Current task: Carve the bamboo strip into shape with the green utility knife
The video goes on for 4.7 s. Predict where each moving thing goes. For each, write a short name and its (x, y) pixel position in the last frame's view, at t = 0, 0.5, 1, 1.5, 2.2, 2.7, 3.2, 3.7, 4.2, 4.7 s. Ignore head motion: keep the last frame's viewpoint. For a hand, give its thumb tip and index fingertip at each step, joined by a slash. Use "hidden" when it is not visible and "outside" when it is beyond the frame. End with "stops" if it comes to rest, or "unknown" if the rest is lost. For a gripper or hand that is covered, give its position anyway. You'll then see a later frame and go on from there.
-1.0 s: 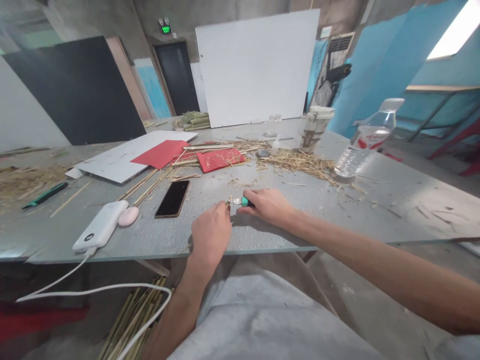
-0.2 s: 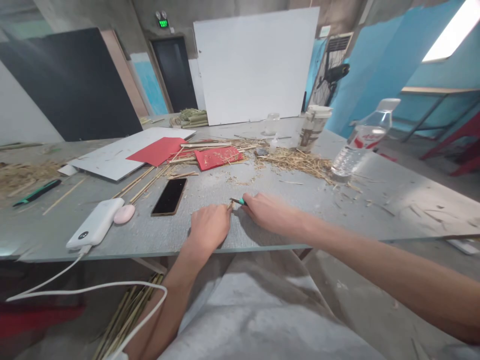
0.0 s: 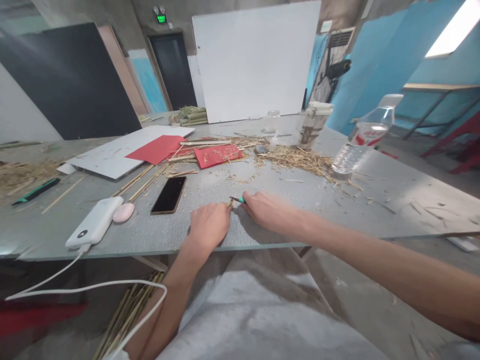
right hand: (243, 214)/(247, 207) (244, 220)/(245, 209) (247, 216)/(248, 206) (244, 213)/(248, 209) (248, 224)/(248, 211) (245, 213)/(249, 211) (247, 210)/(251, 212) stops

